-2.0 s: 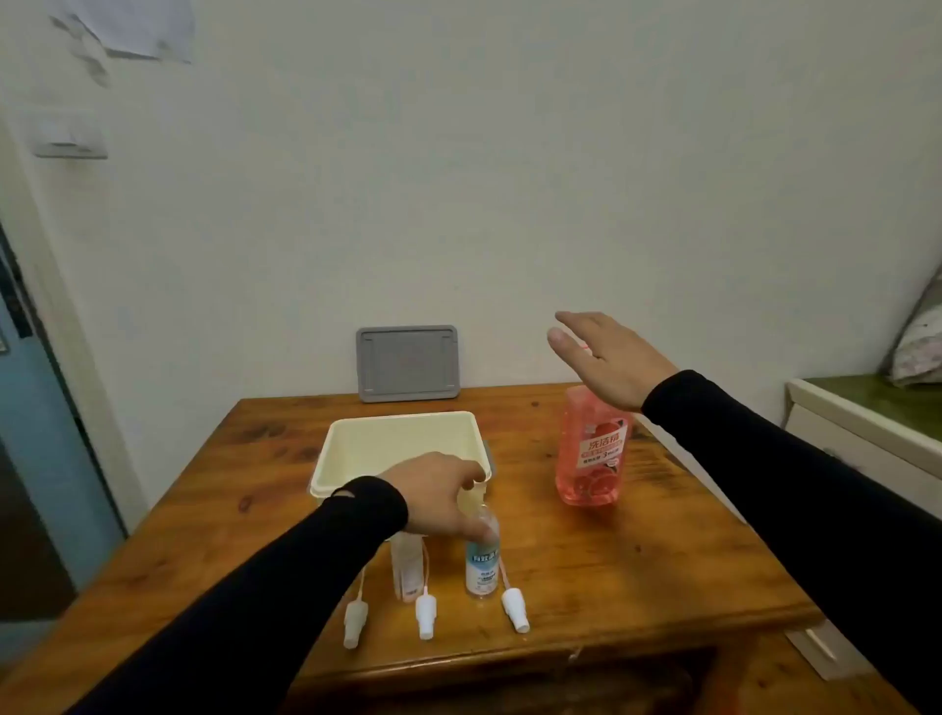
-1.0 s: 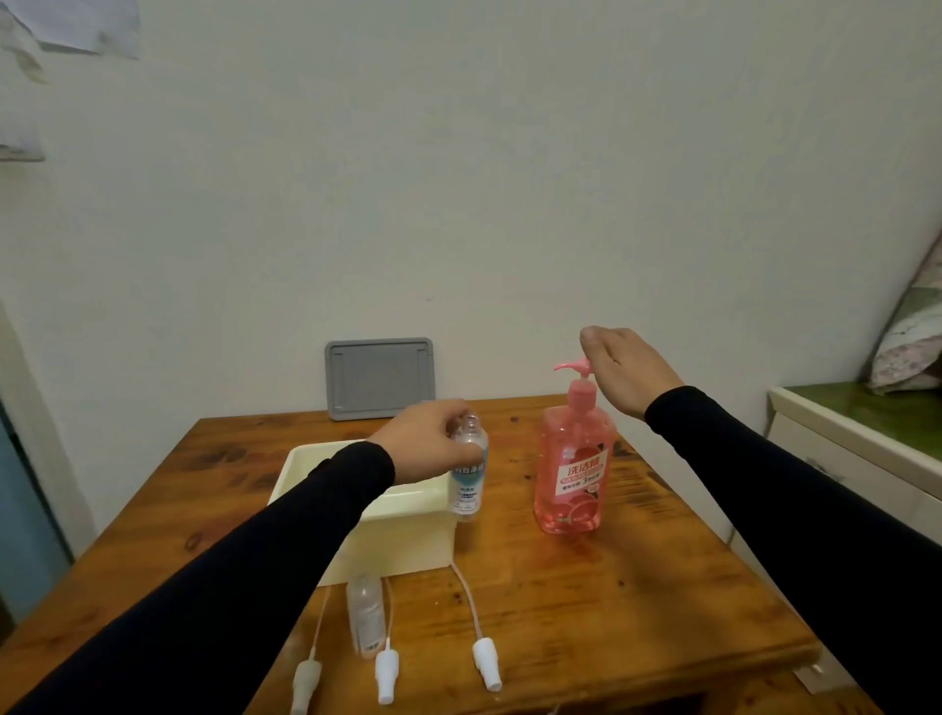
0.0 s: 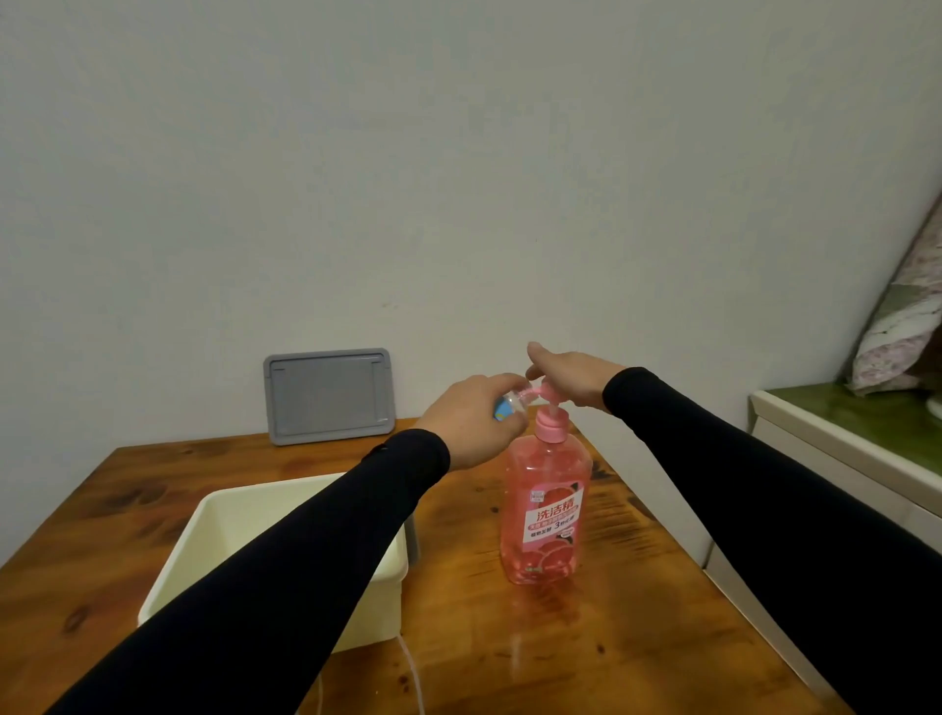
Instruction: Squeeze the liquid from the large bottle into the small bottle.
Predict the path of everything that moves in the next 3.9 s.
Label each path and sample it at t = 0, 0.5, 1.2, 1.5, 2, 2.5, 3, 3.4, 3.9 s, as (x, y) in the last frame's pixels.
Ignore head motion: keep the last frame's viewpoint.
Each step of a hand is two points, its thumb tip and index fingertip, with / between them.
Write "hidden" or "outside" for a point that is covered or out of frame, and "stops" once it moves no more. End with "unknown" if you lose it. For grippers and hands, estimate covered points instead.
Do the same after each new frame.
right hand: (530, 344)/(526, 376) (528, 367)/(521, 390) (526, 360)/(520, 393) (537, 397)/(531, 402) (532, 393)/(533, 407) (536, 392)/(531, 406) (535, 400)/(531, 414) (530, 389)/(527, 404) (527, 374)/(524, 397)

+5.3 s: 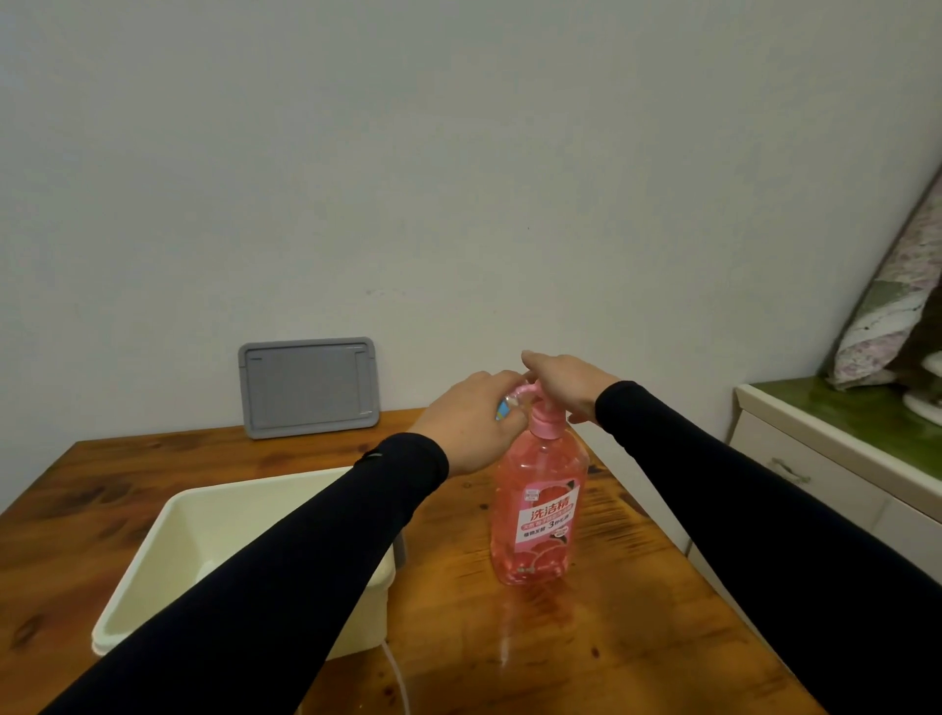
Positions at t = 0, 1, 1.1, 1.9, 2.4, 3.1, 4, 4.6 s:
right hand: (525, 356)/(516, 383) (523, 357)/(520, 386) (525, 378)/(521, 398) (522, 354)/(520, 382) (525, 360)/(527, 386) (532, 390)/(524, 402) (525, 360)/(515, 380) (527, 376)/(522, 395)

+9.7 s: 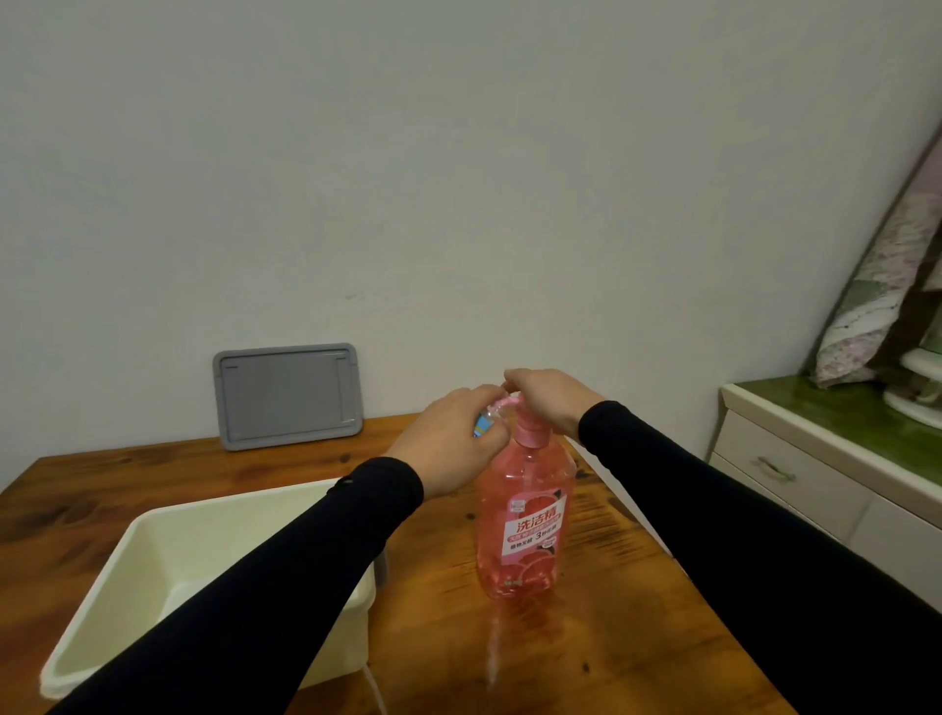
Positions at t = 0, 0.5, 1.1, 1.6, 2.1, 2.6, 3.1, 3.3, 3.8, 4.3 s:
right hand: (508, 378)/(502, 396) (514, 383)/(504, 388) (510, 366)/(499, 385) (509, 367)/(498, 382) (509, 360)/(498, 380) (507, 364)/(499, 384) (506, 364)/(495, 378) (518, 397)/(503, 393) (510, 381)/(500, 396) (515, 391)/(501, 391)

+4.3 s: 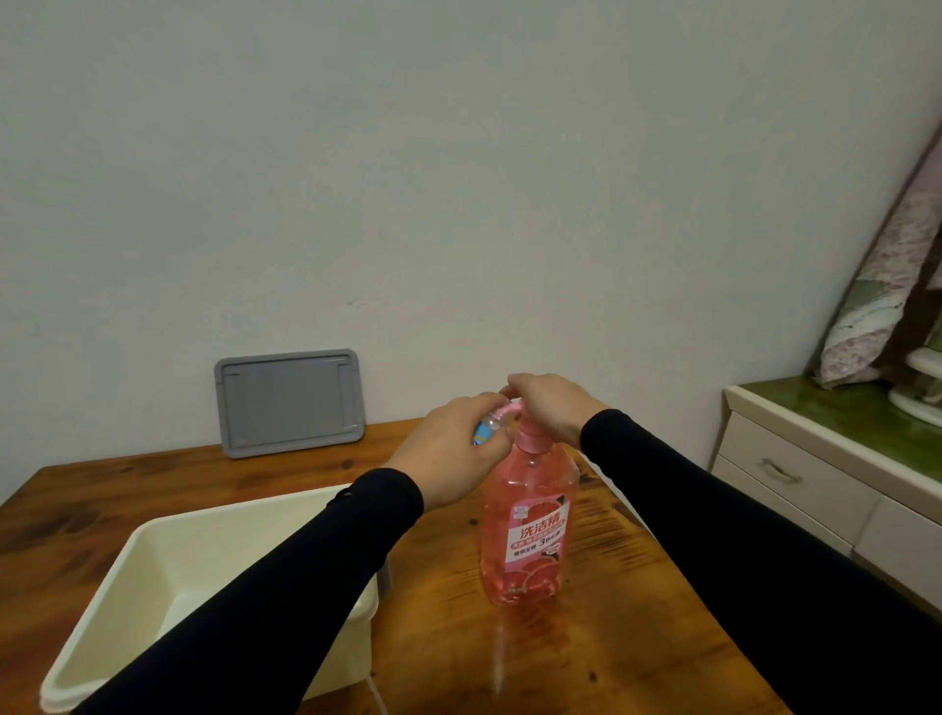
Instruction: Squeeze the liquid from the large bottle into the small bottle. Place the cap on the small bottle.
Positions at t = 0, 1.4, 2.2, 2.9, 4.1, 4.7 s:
small clear bottle with blue label: (474, 444) (465, 455) (448, 461) (388, 518) (330, 644) (344, 670)
white spray cap with dip tube: hidden hidden hidden outside outside (516, 485)
left hand: (511, 422)/(509, 390) (512, 423)/(504, 394) (485, 429)/(476, 400) (422, 474)/(403, 425) (361, 593)/(347, 527) (394, 630)/(373, 554)
right hand: (517, 396)/(503, 396) (517, 345)/(512, 381) (524, 332)/(514, 366) (497, 401)/(493, 392) outside (512, 461)/(509, 425)

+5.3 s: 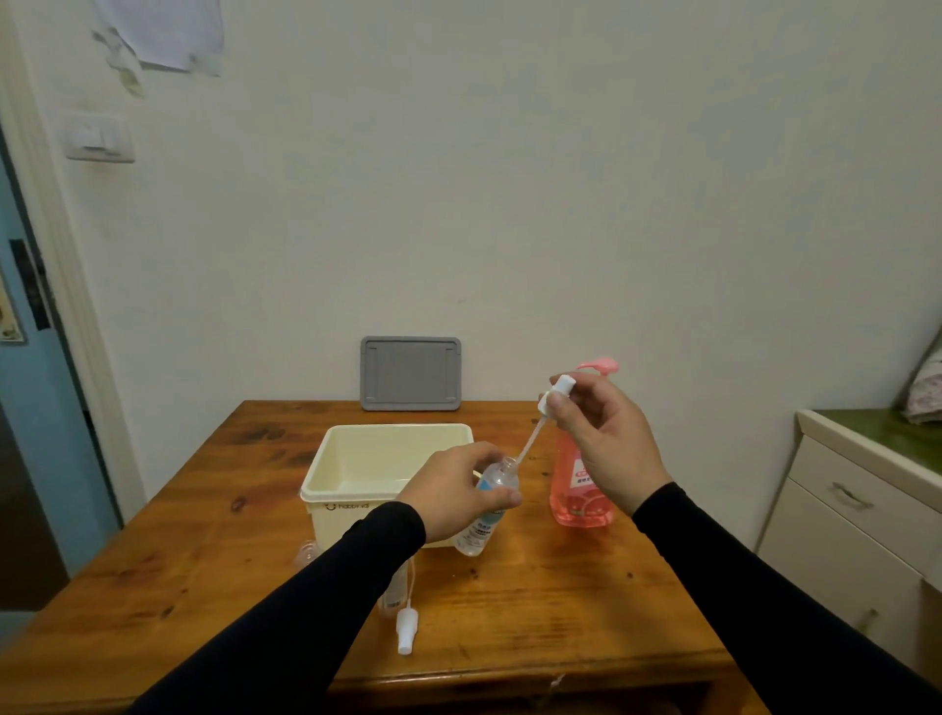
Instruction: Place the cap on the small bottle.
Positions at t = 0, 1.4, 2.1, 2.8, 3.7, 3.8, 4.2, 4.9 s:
white spray cap with dip tube: (553, 398) (518, 433) (516, 427) (521, 435) (519, 429) stops
left hand: (522, 488)/(510, 451) (527, 464)/(520, 463) (523, 461)/(514, 459) (524, 465)/(523, 466) (527, 457)/(520, 453) stops
right hand: (552, 395)/(550, 380) (516, 431)/(501, 420) (518, 427)/(503, 417) (526, 432)/(506, 418) (522, 426)/(500, 424) (519, 431)/(506, 430) (517, 414)/(501, 410) (516, 425)/(503, 411)

